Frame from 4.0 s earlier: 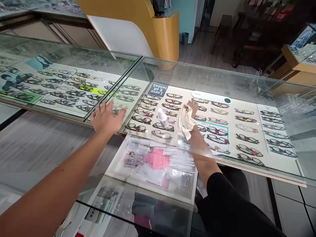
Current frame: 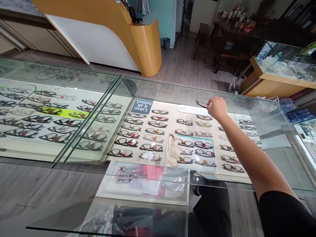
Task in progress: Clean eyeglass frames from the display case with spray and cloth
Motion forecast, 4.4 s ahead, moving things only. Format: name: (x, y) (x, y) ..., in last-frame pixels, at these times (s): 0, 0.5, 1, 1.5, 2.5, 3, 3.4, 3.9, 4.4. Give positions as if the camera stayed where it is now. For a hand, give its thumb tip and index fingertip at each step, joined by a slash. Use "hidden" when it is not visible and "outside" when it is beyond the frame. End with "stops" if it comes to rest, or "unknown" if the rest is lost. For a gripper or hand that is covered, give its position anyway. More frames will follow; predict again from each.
small white spray bottle: (147, 156) (147, 156) (147, 156) (152, 142) (115, 128) (97, 121) (95, 122) (92, 125) (96, 122)
beige cleaning cloth: (172, 151) (172, 151) (172, 151) (193, 141) (235, 158) stops
black-framed eyeglasses: (185, 122) (185, 122) (185, 122) (185, 122) (185, 122) (185, 122) (185, 122) (184, 122) (164, 128)
right hand: (209, 106)/(207, 106) (207, 106)/(205, 106) (182, 135)/(183, 122) (194, 146)/(191, 138) (167, 181)/(169, 174) (174, 136)/(178, 129) (176, 129)/(181, 124) (188, 124)/(186, 123) (166, 130)/(164, 129)

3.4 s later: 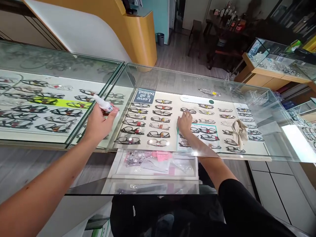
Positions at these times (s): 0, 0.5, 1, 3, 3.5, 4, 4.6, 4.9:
small white spray bottle: (104, 104) (101, 106) (105, 104) (109, 100) stops
black-framed eyeglasses: (188, 110) (187, 110) (170, 114) (212, 103) stops
reddish eyeglasses with red tag: (188, 120) (188, 120) (188, 120) (188, 120) (188, 120) (188, 120) (184, 117) (173, 130)
right hand: (180, 117)/(184, 112) (190, 113)/(188, 112) (172, 116)/(170, 115) (184, 127)/(179, 125) (169, 145)/(169, 147) (192, 122)/(189, 120) (190, 119)/(187, 120) (178, 130)/(175, 131)

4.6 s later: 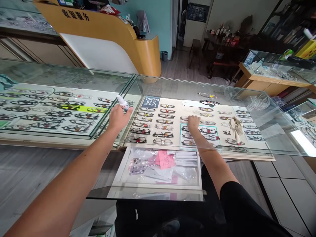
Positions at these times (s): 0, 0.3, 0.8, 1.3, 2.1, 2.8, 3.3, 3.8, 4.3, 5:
reddish eyeglasses with red tag: (186, 118) (176, 129) (180, 157) (206, 109) (210, 110) stops
black eyeglasses with orange tag: (190, 129) (190, 129) (190, 129) (190, 129) (190, 129) (190, 129) (177, 136) (187, 146) (206, 117) (212, 119)
right hand: (191, 120)/(189, 121) (180, 129)/(178, 130) (189, 152)/(186, 151) (211, 110)/(210, 108) (180, 153)/(180, 154) (189, 135)/(191, 132) (185, 139)/(184, 138) (197, 146)/(196, 145) (217, 118)/(214, 119) (184, 166)/(187, 163)

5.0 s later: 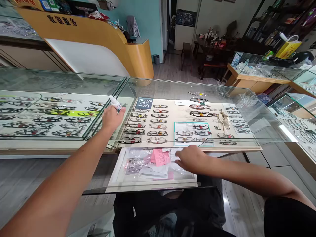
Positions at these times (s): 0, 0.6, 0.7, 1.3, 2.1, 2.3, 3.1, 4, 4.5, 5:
thin wire-framed eyeglasses: (184, 132) (184, 132) (180, 133) (177, 142) (197, 123) (200, 121) (203, 122) stops
dark eyeglasses with orange and red tag: (185, 140) (185, 140) (185, 140) (185, 140) (185, 140) (185, 140) (185, 140) (176, 155) (198, 132) (202, 129)
right hand: (177, 160)/(180, 157) (186, 140)/(188, 136) (184, 140)/(186, 135) (181, 143)/(182, 142) (203, 122)/(203, 121) (204, 122)/(206, 121) (188, 151)/(187, 150) (180, 154)/(180, 154) (205, 132)/(203, 131) (207, 129)/(206, 129)

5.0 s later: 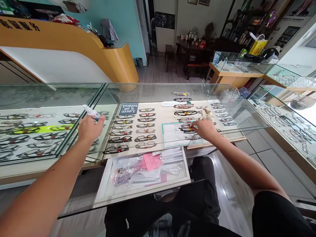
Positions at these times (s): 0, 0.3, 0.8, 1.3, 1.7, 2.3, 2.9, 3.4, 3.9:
hinged glass display case door: (137, 189) (137, 189) (140, 186) (141, 161) (143, 155) (144, 151) (146, 151) stops
right hand: (193, 127)/(192, 127) (188, 142)/(188, 138) (191, 169)/(189, 156) (184, 146)/(188, 135) (197, 142)/(208, 132) (194, 140)/(205, 132) (194, 137)/(204, 131) (194, 136)/(195, 125) (195, 128)/(193, 125)

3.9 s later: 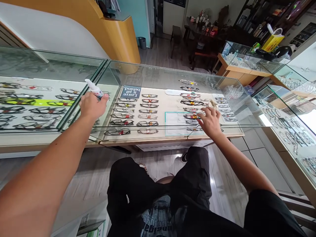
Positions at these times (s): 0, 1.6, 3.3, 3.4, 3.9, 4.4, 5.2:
thin metal eyeglasses with yellow tag: (189, 82) (186, 83) (173, 114) (175, 113) (177, 112) (177, 112) (160, 142)
dark eyeglasses with orange and red tag: (194, 117) (192, 105) stops
right hand: (199, 119)/(197, 116) (186, 78)/(188, 79) (178, 112)/(175, 114) (180, 111)/(176, 113) (181, 111)/(178, 113) (183, 111)/(178, 113) (168, 142)/(165, 141)

